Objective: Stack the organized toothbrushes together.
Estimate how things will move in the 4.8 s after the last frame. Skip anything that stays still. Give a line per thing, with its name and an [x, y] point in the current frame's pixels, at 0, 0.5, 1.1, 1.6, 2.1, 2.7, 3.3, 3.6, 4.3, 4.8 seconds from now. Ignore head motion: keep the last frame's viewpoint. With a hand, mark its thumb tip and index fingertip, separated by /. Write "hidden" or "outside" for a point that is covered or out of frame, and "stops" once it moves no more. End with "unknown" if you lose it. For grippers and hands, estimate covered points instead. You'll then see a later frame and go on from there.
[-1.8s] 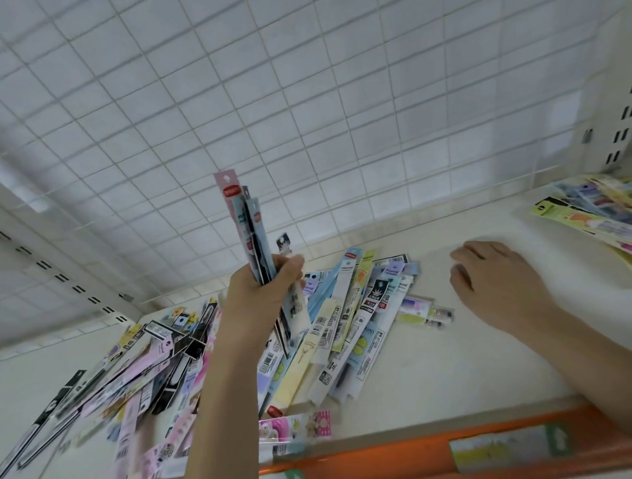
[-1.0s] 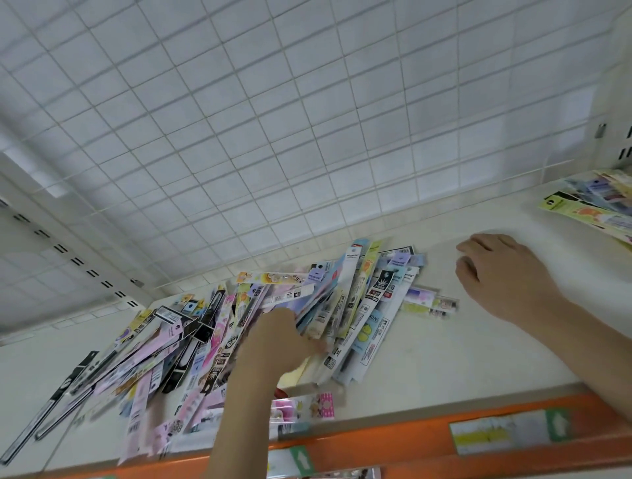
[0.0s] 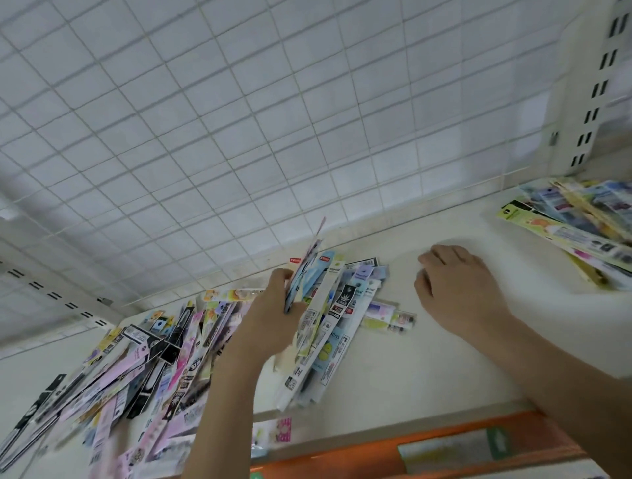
bunch of slim packs with pink red-logo pack: [299, 281] [311, 289] [291, 276] [320, 280] [312, 300] [282, 269] [295, 277] [285, 271] [306, 272] [309, 276]
left hand: [301, 297]/[299, 276] [328, 304]/[307, 312] [290, 276]/[280, 288] [324, 290]/[311, 299] [332, 326]/[304, 330] [298, 276]/[285, 293] [315, 297]/[299, 303] [321, 296]/[303, 298] [317, 294]/[302, 299] [314, 307]/[296, 301]

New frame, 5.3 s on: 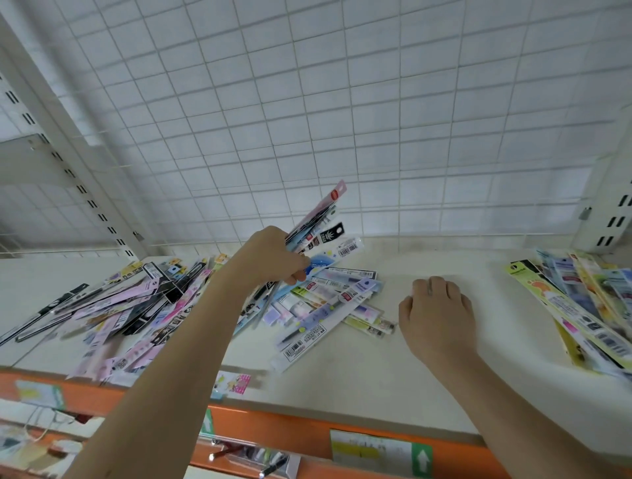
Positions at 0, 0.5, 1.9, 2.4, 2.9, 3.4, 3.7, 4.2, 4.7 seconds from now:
bunch of slim packs with pink red-logo pack: [299, 244] [295, 255] [307, 269] [323, 292] [290, 250] [314, 264] [289, 269] [327, 264] [507, 281]
left hand: [308, 259]/[301, 275] [296, 277]/[281, 271] [305, 281]/[295, 287] [329, 319]/[310, 316] [295, 269]/[278, 271] [300, 280]/[292, 280] [288, 282]/[287, 287] [359, 259]/[349, 261] [563, 282]/[549, 280]
right hand: [421, 306]/[426, 304] [416, 299]/[424, 306] [418, 307]/[426, 305] [415, 302]/[422, 310] [418, 312]/[425, 311] [415, 299]/[421, 292] [414, 294]/[416, 283] [457, 284]/[452, 277] outside

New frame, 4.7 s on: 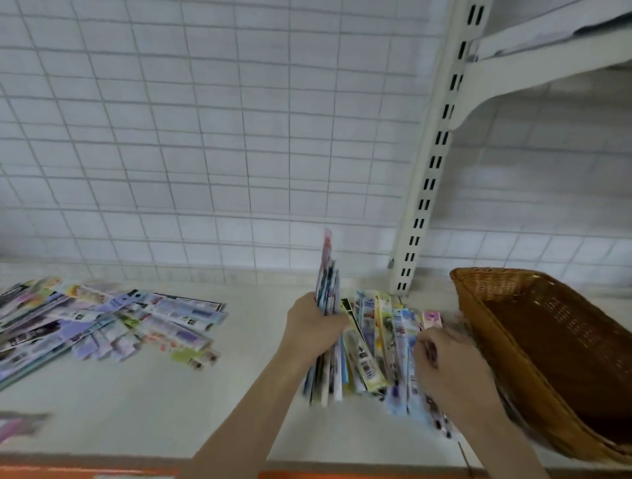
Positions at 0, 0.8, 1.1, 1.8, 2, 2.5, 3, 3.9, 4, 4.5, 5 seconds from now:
bunch of slim packs with pink red-logo pack: [327, 316] [324, 328] [332, 333] [306, 336] stops
bunch of slim packs with yellow-orange pack: hidden hidden hidden hidden hidden [36, 287] [43, 287] [52, 276] [36, 269] outside outside
bunch of slim blue and lilac packs: hidden hidden hidden [202, 311] [202, 311] [202, 311] [200, 312] [205, 306] [202, 308] [192, 318] [161, 311]
left hand: [345, 319]/[333, 317] [349, 333]/[309, 316] [360, 324]/[337, 337] [110, 337]/[117, 326] [41, 330]/[50, 322] [13, 309]/[29, 301] [19, 291]/[37, 292] [45, 267]/[41, 274] [26, 266]/[22, 275] outside outside
right hand: [416, 340]/[417, 351] [412, 339]/[409, 330] [409, 332]/[406, 329] [216, 326]/[216, 327] [153, 324]/[156, 327] [139, 313]/[143, 314] [172, 307]/[178, 305] [159, 307]/[165, 313] [156, 312]/[161, 317] [148, 327]/[154, 327] [116, 314]/[116, 315]

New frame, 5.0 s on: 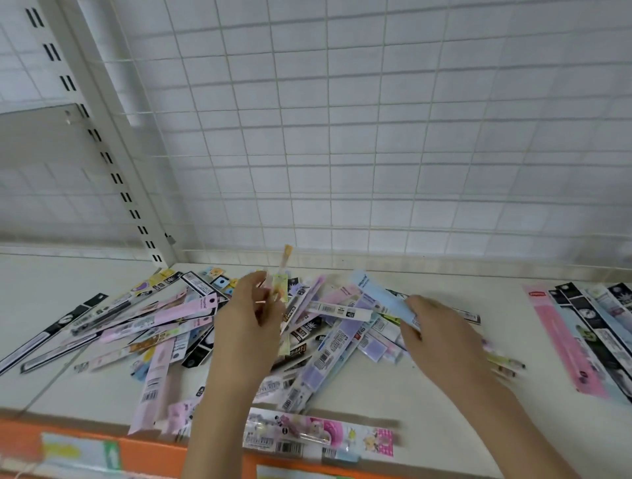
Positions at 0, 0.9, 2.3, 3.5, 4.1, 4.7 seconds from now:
bunch of slim packs with yellow-orange pack: [280, 296] [271, 293] [320, 320] [270, 297] [245, 281] [251, 289]
bunch of slim blue and lilac packs: [395, 305] [390, 300] [422, 321] [383, 232] [348, 247] [340, 283]
left hand: [278, 296]/[272, 272] [280, 288]/[267, 291] [320, 331]/[294, 340] [290, 306]/[267, 326] [257, 271]/[278, 277] [271, 298]/[274, 286]
right hand: [404, 314]/[408, 315] [407, 300]/[399, 304] [428, 328]/[433, 334] [360, 247]/[366, 261] [350, 248]/[346, 248] [340, 285]/[342, 283]

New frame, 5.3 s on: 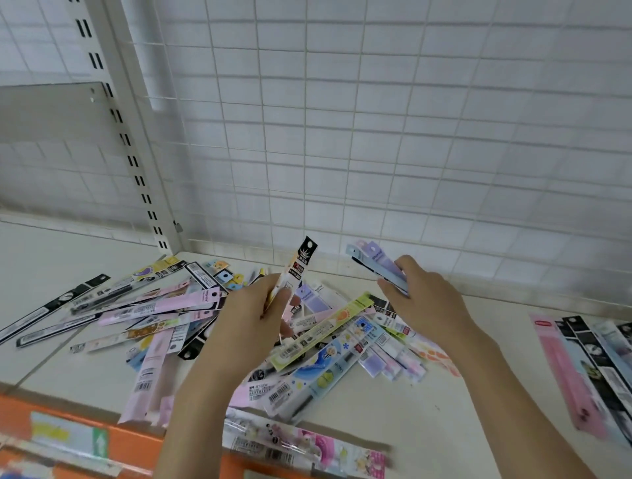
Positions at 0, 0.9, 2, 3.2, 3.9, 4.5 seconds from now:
bunch of slim packs with yellow-orange pack: [283, 286] [315, 262] [335, 288] [318, 301] [322, 306] [342, 290]
bunch of slim blue and lilac packs: [387, 271] [523, 300] [452, 299] [423, 309] [436, 301] [443, 309]
left hand: [286, 282]/[303, 290] [336, 251]/[316, 287] [331, 291]/[320, 307] [327, 307]/[312, 329] [348, 315]/[321, 324] [331, 293]/[325, 312]
right hand: [382, 278]/[395, 279] [492, 294]/[514, 321] [463, 311]/[473, 329] [415, 323]/[436, 317] [444, 314]/[454, 307] [458, 325]/[473, 335]

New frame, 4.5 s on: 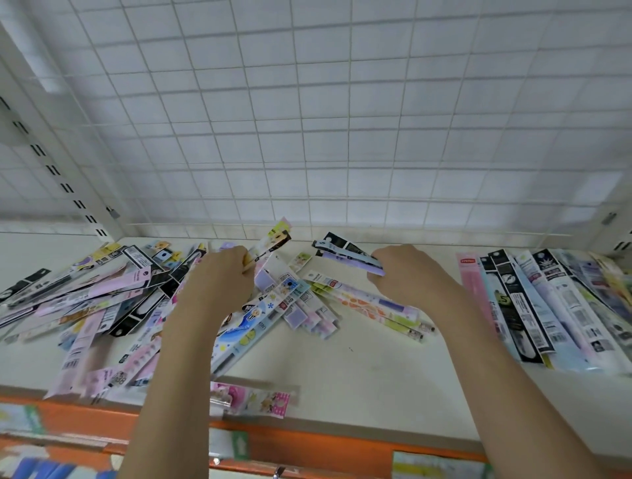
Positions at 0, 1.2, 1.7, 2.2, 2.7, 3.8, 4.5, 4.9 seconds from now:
bunch of slim packs with yellow-orange pack: [257, 253] [259, 299] [229, 270] [222, 290] [259, 304] [190, 248] [164, 232] [175, 228]
bunch of slim blue and lilac packs: [360, 259] [411, 281] [373, 291] [370, 293] [388, 269] [345, 263] [294, 260] [317, 267]
left hand: [249, 257]/[237, 275] [265, 307]/[252, 325] [219, 281]/[209, 285] [245, 294]/[209, 318] [262, 311]/[247, 323] [190, 257]/[179, 273] [165, 238]/[154, 247] [176, 233]/[167, 236]
right hand: [377, 272]/[386, 279] [404, 296]/[422, 300] [359, 308]/[386, 314] [371, 313]/[393, 320] [406, 292]/[409, 289] [353, 278]/[364, 290] [289, 280]/[306, 277] [317, 279]/[318, 284]

